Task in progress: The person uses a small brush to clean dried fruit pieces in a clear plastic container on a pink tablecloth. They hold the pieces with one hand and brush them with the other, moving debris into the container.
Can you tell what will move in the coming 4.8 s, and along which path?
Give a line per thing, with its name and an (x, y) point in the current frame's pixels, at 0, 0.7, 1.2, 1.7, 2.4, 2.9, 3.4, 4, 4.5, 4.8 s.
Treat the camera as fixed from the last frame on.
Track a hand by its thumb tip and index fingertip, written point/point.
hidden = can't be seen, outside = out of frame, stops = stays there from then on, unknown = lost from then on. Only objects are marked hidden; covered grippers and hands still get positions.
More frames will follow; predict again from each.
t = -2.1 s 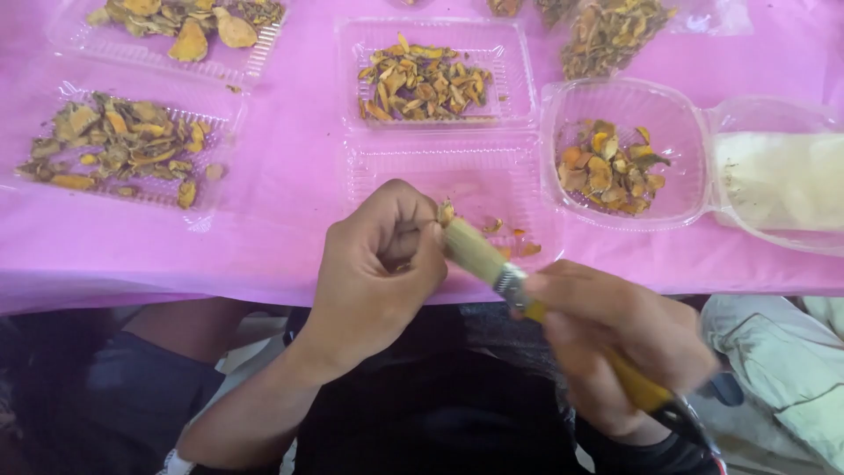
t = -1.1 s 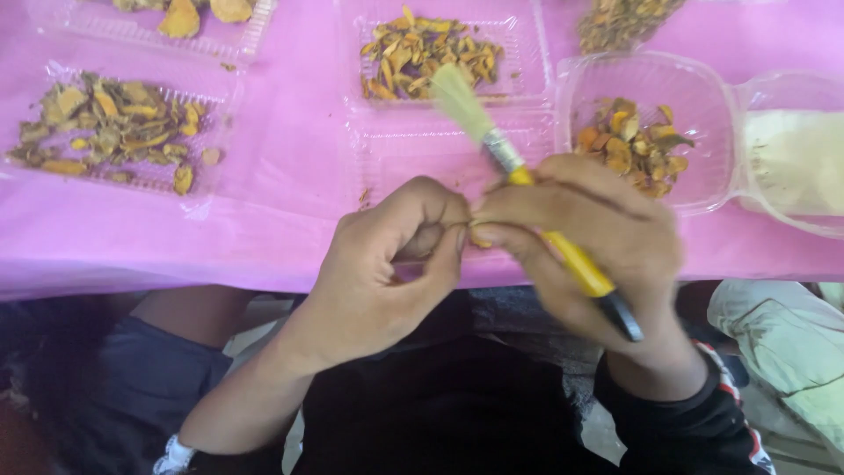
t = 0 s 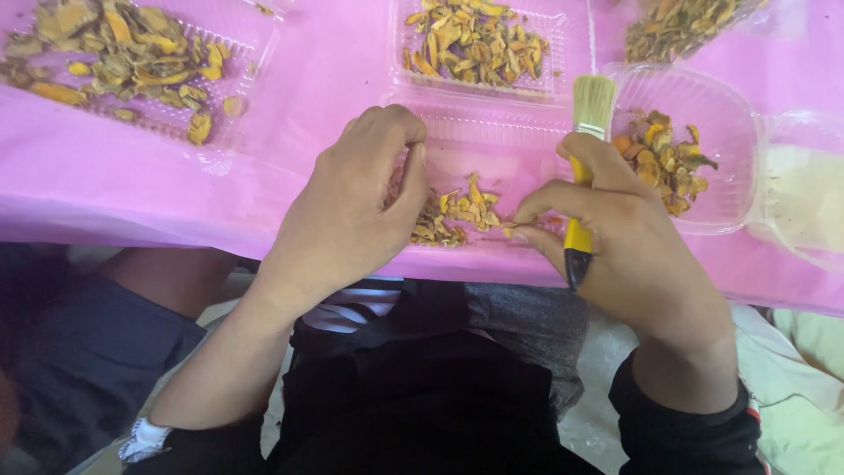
yellow-handled paintbrush: (584, 182) (626, 161) (653, 225) (614, 288) (584, 180) (586, 190) (591, 288) (623, 325) (634, 205) (615, 207)
dried fruit piece: (509, 231) (543, 165) (513, 166) (510, 152) (521, 196) (531, 183) (502, 184) (513, 184) (547, 226) (550, 210)
left hand: (419, 157)/(421, 166) (518, 187)/(522, 202) (503, 173)/(494, 197) (500, 164)/(495, 189) (509, 185)/(499, 215) (512, 199)/(505, 213) (489, 204)/(482, 214) (485, 207)/(482, 220) (520, 247)/(524, 251) (529, 236)/(513, 246)
right hand: (522, 234)/(524, 226) (549, 174)/(554, 166) (718, 254)/(622, 194) (643, 304)/(566, 266) (529, 195)/(537, 167) (538, 188)/(534, 187) (612, 292)/(585, 244) (678, 313)/(572, 301) (559, 216)/(574, 204) (542, 222)/(563, 193)

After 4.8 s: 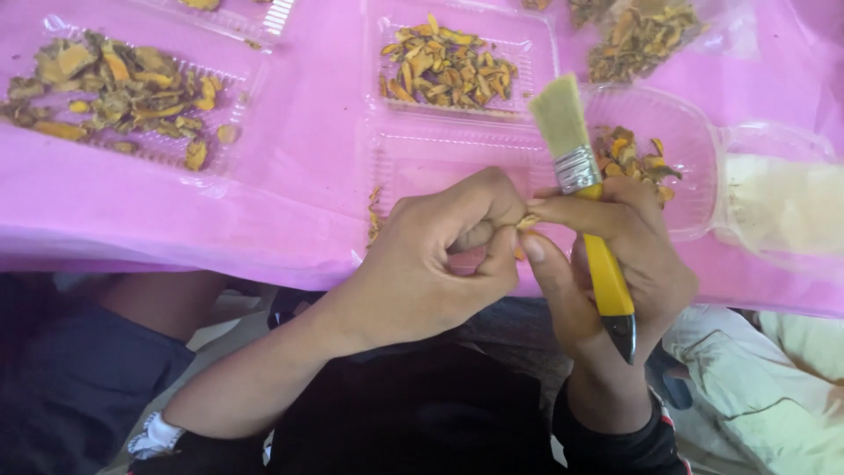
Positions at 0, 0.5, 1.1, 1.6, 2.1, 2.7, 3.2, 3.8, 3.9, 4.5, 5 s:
yellow-handled paintbrush: (591, 215) (684, 174) (483, 200) (565, 218) (563, 236) (569, 254) (612, 307) (555, 351) (591, 333) (551, 252) (577, 252)
dried fruit piece: hidden hidden (432, 222) (491, 202) (496, 223) (508, 233) (486, 219) (482, 207) (486, 206) (490, 243) (522, 249)
left hand: (511, 246)/(494, 256) (375, 158)/(378, 171) (380, 174)/(384, 192) (474, 232)/(469, 249) (502, 229)/(497, 254) (494, 229)/(498, 244) (479, 227)/(463, 244) (479, 215)/(470, 239) (481, 212)/(468, 241) (490, 245)/(489, 268) (499, 269)/(501, 275)
right hand: (523, 232)/(541, 204) (661, 156)/(630, 136) (440, 242)/(441, 228) (502, 215)/(516, 209) (495, 242)/(515, 233) (517, 239)/(516, 250) (609, 307)/(640, 351) (538, 333)/(528, 305) (577, 325)/(612, 295) (498, 241)/(507, 238) (518, 260)/(526, 243)

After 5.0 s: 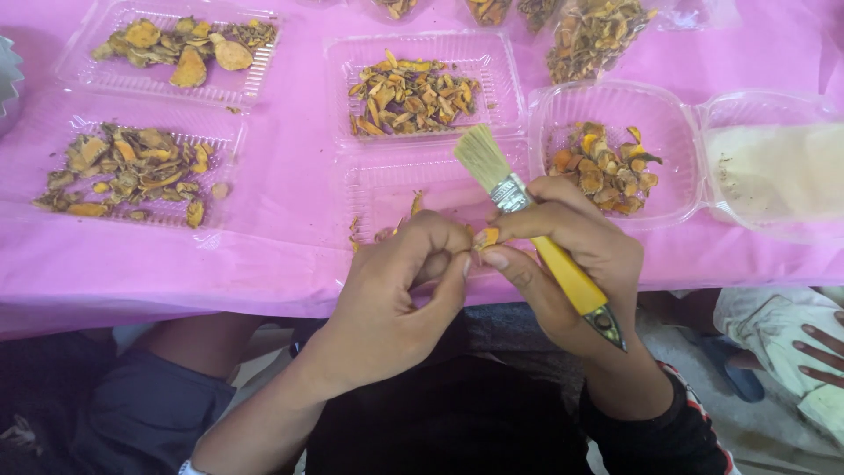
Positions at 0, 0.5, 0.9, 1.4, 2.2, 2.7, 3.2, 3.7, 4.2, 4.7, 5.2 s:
yellow-handled paintbrush: (538, 235) (524, 246) (558, 312) (555, 320) (533, 237) (545, 201) (479, 193) (517, 214) (536, 250) (546, 300) (567, 318)
dried fruit piece: (485, 239) (476, 238) (449, 229) (448, 213) (466, 235) hidden hidden hidden hidden hidden hidden
curved dried fruit piece: (417, 203) (417, 203) (417, 203) (417, 203) (417, 203) (417, 203) (420, 228) (436, 218) (420, 210) (420, 216) (429, 218)
left hand: (465, 261)/(466, 266) (458, 264)/(445, 279) (445, 263)/(433, 280) (440, 247)/(431, 270) (447, 261)/(448, 265) (364, 206)/(367, 220) (371, 213)/(379, 220) (438, 225)/(436, 236) (419, 223)/(414, 235) (434, 228)/(416, 254) (428, 227)/(422, 249)
right hand: (483, 250)/(490, 233) (471, 254)/(478, 237) (526, 310)/(522, 275) (541, 306)/(543, 276) (458, 242)/(480, 236) (528, 209)/(477, 177) (442, 222)/(444, 219) (442, 225)/(450, 223) (503, 228)/(480, 231) (530, 271)/(504, 249) (556, 285)/(540, 254)

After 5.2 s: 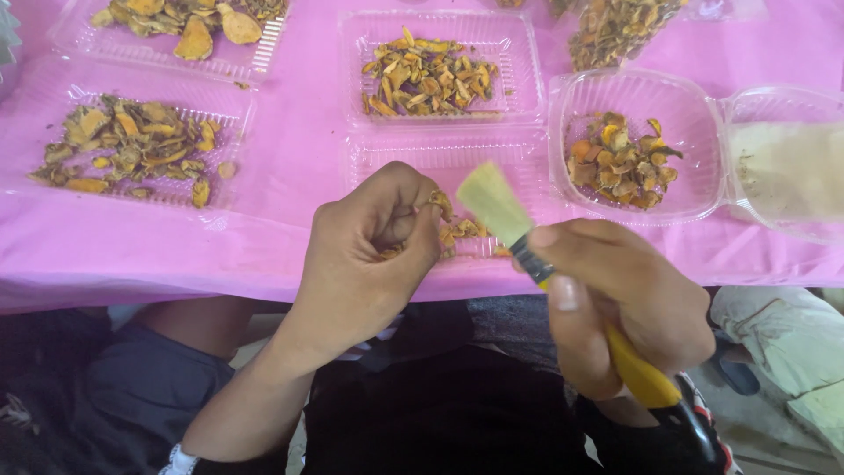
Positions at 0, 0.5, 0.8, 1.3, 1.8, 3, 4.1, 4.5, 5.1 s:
yellow-handled paintbrush: (580, 310) (534, 336) (514, 231) (552, 234) (534, 243) (510, 326) (566, 222) (541, 225) (564, 211)
curved dried fruit piece: (440, 203) (433, 204) (448, 225) (486, 223) (458, 216) (434, 202) hidden hidden hidden
left hand: (438, 213)/(432, 236) (435, 213)/(429, 236) (453, 233)/(446, 254) (447, 233)/(450, 241) (453, 240)/(439, 251) (442, 221)/(436, 235) (362, 197)/(369, 192) (364, 193)/(369, 195) (458, 223)/(462, 225)
right hand: (571, 276)/(555, 244) (512, 303)/(488, 282) (461, 237)/(466, 215) (502, 221)/(497, 216) (497, 213)/(482, 209) (496, 304)/(481, 286) (528, 231)/(492, 217) (512, 244)/(476, 251) (482, 197)/(490, 184)

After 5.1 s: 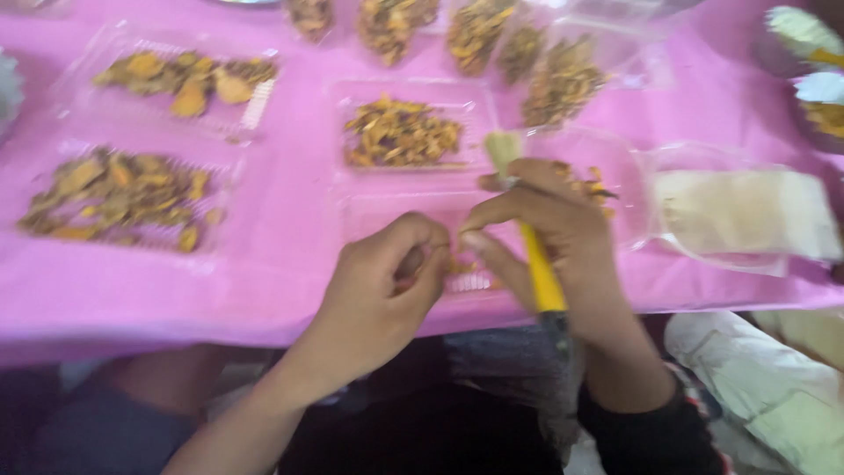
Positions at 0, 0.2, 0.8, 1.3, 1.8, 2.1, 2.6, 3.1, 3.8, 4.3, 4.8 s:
yellow-handled paintbrush: (531, 248) (503, 252) (544, 282) (509, 294) (516, 298) (507, 299) (478, 282) (531, 285) (586, 320) (534, 350) (559, 263)
dried fruit piece: (460, 237) (436, 240) (412, 242) (404, 223) (407, 217) (405, 217) (430, 254) (459, 265) (437, 255) (421, 260) hidden
left hand: (441, 260)/(445, 262) (431, 253)/(434, 266) (407, 257)/(404, 264) (417, 235)/(424, 250) (406, 225)/(399, 251) (408, 223)/(398, 251) (429, 259)/(422, 280) (441, 272)/(445, 282) (437, 253)/(426, 281) (424, 259)/(419, 276) (400, 245)/(410, 229)
right hand: (462, 237)/(468, 225) (449, 239)/(453, 227) (518, 248)/(493, 205) (483, 271)/(466, 271) (501, 288)/(477, 264) (489, 288)/(469, 260) (439, 285)/(436, 252) (486, 278)/(479, 263) (570, 284)/(574, 264) (491, 345)/(473, 320) (520, 234)/(507, 238)

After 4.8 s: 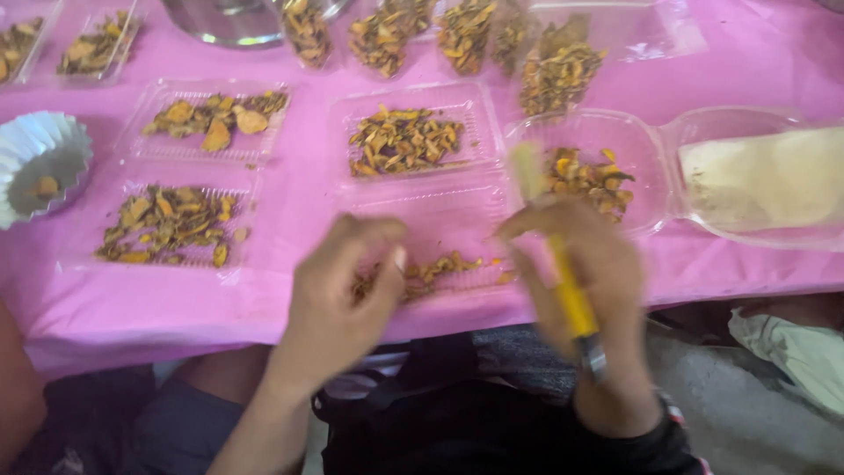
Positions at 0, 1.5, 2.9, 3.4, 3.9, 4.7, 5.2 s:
yellow-handled paintbrush: (559, 261) (483, 250) (531, 337) (488, 286) (499, 282) (484, 286) (521, 347)
dried fruit piece: hidden (443, 267) (414, 258) (425, 263) (452, 266) (439, 264) (415, 254)
left hand: (397, 254)/(406, 238) (341, 232)/(350, 230) (413, 260)/(414, 273) (423, 267)/(422, 280) (432, 290)/(450, 284) (441, 280)/(430, 292) (416, 269)/(406, 288)
right hand: (514, 235)/(504, 239) (450, 267)/(458, 271) (516, 313)/(499, 288) (433, 277)/(434, 260) (452, 274)/(453, 272) (443, 267)/(442, 273) (494, 313)/(488, 295)

